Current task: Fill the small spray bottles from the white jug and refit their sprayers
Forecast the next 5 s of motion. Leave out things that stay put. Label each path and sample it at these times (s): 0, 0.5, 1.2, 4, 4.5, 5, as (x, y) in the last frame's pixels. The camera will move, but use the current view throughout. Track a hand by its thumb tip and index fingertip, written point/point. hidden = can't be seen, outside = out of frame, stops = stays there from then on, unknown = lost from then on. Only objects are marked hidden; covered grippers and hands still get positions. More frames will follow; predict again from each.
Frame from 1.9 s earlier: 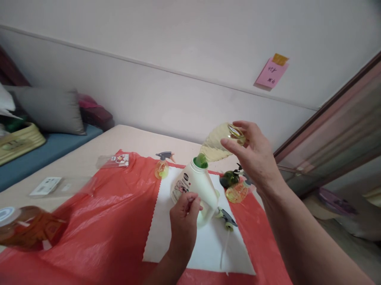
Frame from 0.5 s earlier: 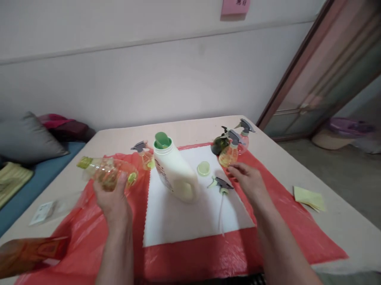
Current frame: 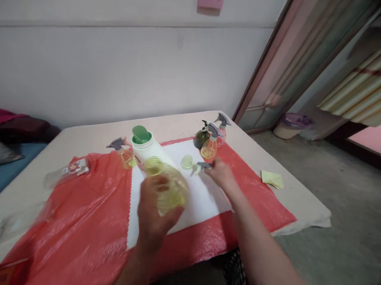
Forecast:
yellow ribbed spray bottle: (168, 188) (202, 195) (198, 196) (122, 173) stops
grey and green trigger sprayer: (203, 166) (297, 139) (317, 146) (109, 160) stops
yellow ribbed spray bottle: (209, 149) (209, 149) (209, 149) (209, 149) (209, 164) (210, 189)
left hand: (180, 200)/(160, 174) (206, 210)/(193, 185) (199, 210)/(187, 183) unknown
right hand: (206, 169)/(210, 164) (277, 136)/(274, 135) (286, 140)/(293, 134) (252, 140)/(251, 139) unknown

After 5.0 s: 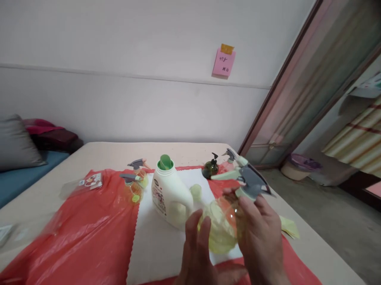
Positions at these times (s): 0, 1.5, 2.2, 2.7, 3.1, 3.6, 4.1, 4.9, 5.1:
yellow ribbed spray bottle: (221, 224) (212, 242) (196, 217) (199, 173) (189, 168) (178, 151) (170, 143) (191, 201) (181, 210)
grey and green trigger sprayer: hidden (263, 173) (212, 204) stops
left hand: (226, 247)/(206, 219) (205, 254)/(214, 221) (198, 244)/(183, 196) (175, 212)/(179, 207) (177, 209)/(183, 208) (174, 208)/(179, 207) (173, 207)/(177, 206) (188, 214)/(182, 197) (191, 219)/(171, 194)

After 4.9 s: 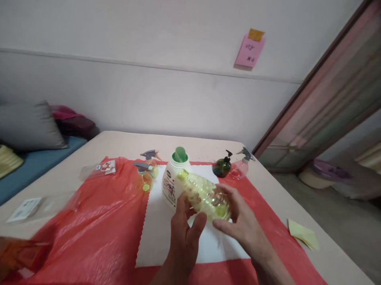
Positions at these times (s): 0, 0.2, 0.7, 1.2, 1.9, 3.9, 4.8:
yellow ribbed spray bottle: (205, 196) (194, 204) (210, 218) (225, 232) (223, 230) (230, 230) (136, 198)
grey and green trigger sprayer: (220, 202) (219, 202) (218, 202) (351, 198) (343, 199) (259, 202) (122, 184)
left hand: (203, 209)/(195, 191) (206, 215)/(185, 187) (222, 231)/(200, 198) (234, 252)/(219, 216) (230, 251)/(214, 210) (245, 264)/(216, 209) (145, 194)/(126, 197)
right hand: (212, 217)/(217, 184) (222, 213)/(211, 190) (222, 204)/(226, 201) (340, 188)/(334, 190) (313, 193)/(315, 182) (246, 221)/(238, 203) (300, 194)/(282, 185)

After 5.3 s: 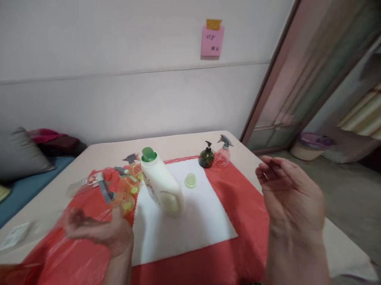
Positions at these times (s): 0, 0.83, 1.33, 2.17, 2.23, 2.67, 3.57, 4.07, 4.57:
pink spray bottle: (222, 158) (222, 170) (221, 183) (202, 227) (201, 223) (211, 251) (176, 210) (183, 176) (167, 157)
grey and green trigger sprayer: (226, 141) (231, 144) (238, 147) (206, 174) (204, 173) (266, 160) hidden hidden (190, 189)
left hand: (122, 200)/(80, 209) (182, 215)/(186, 206) (198, 225)/(187, 204) (201, 244)/(195, 199) (200, 241)/(194, 198) (179, 266)/(211, 234) (168, 245)/(167, 187) (162, 205)/(161, 193) (164, 201)/(169, 201)

